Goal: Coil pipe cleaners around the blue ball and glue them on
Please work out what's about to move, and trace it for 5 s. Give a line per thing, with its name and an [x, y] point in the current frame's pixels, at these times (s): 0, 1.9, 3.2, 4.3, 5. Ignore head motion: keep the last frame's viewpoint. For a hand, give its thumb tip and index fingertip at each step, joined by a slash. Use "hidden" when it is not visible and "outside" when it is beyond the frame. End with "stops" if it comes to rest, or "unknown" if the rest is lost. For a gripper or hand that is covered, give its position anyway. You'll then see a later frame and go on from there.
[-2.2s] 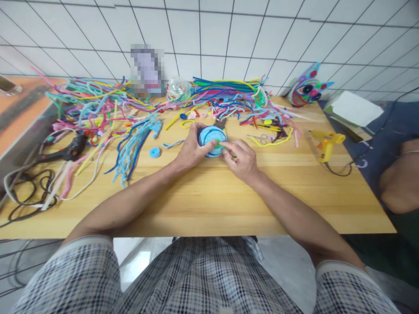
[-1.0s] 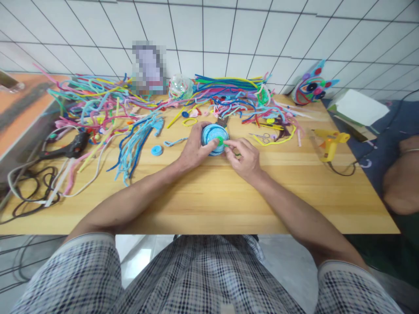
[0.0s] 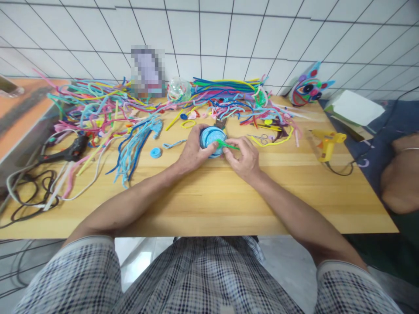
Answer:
green pipe cleaner: [224, 145] [223, 135] [228, 135] stops
yellow glue gun: [329, 142] [329, 142] [249, 154] stops
left hand: [219, 143]/[209, 128] [224, 152]/[214, 126] [226, 154]/[218, 125] [227, 157]/[220, 127] [227, 156]/[221, 127]
right hand: [225, 148]/[223, 144] [346, 135]/[358, 132] [246, 161]/[244, 152] [246, 157]/[246, 154] [245, 158]/[246, 156]

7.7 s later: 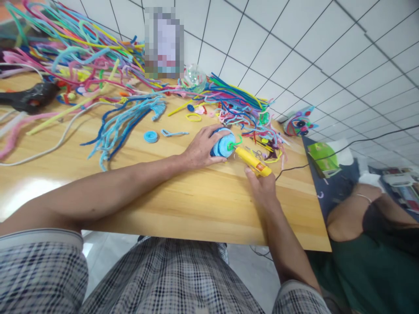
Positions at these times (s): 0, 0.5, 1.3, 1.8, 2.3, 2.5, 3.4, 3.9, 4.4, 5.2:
yellow glue gun: [253, 162] [253, 163] [253, 162] [253, 163] [253, 163] [253, 163] [252, 162] [252, 162] [253, 164] [282, 157]
right hand: [245, 169]/[245, 166] [244, 169]/[245, 166] [244, 169]/[246, 166] [245, 169]/[246, 166] [245, 169]/[246, 167] [244, 170]/[245, 167] [243, 169]/[244, 169] [244, 169]/[245, 168] [244, 169]/[245, 169] [264, 161]/[264, 159]

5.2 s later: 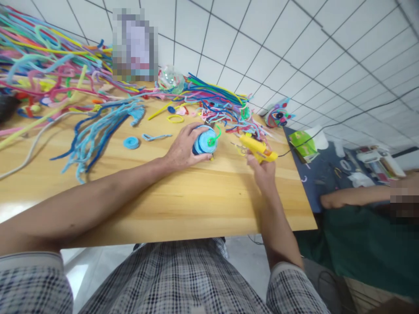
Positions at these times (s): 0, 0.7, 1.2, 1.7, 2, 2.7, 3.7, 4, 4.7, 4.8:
yellow glue gun: [258, 148] [284, 153] stops
left hand: [211, 158]/[209, 130] [209, 153]/[207, 130] [209, 152]/[207, 130] [207, 147]/[206, 130] [209, 149]/[206, 129] [206, 144]/[207, 130] [207, 145]/[207, 130] [210, 149]/[207, 131] [203, 141]/[208, 131] [203, 140]/[208, 130]
right hand: [247, 155]/[248, 152] [278, 156]/[278, 155] [286, 146]/[294, 144] [213, 141]/[212, 138] [213, 141]/[210, 142] [212, 141]/[208, 141] stops

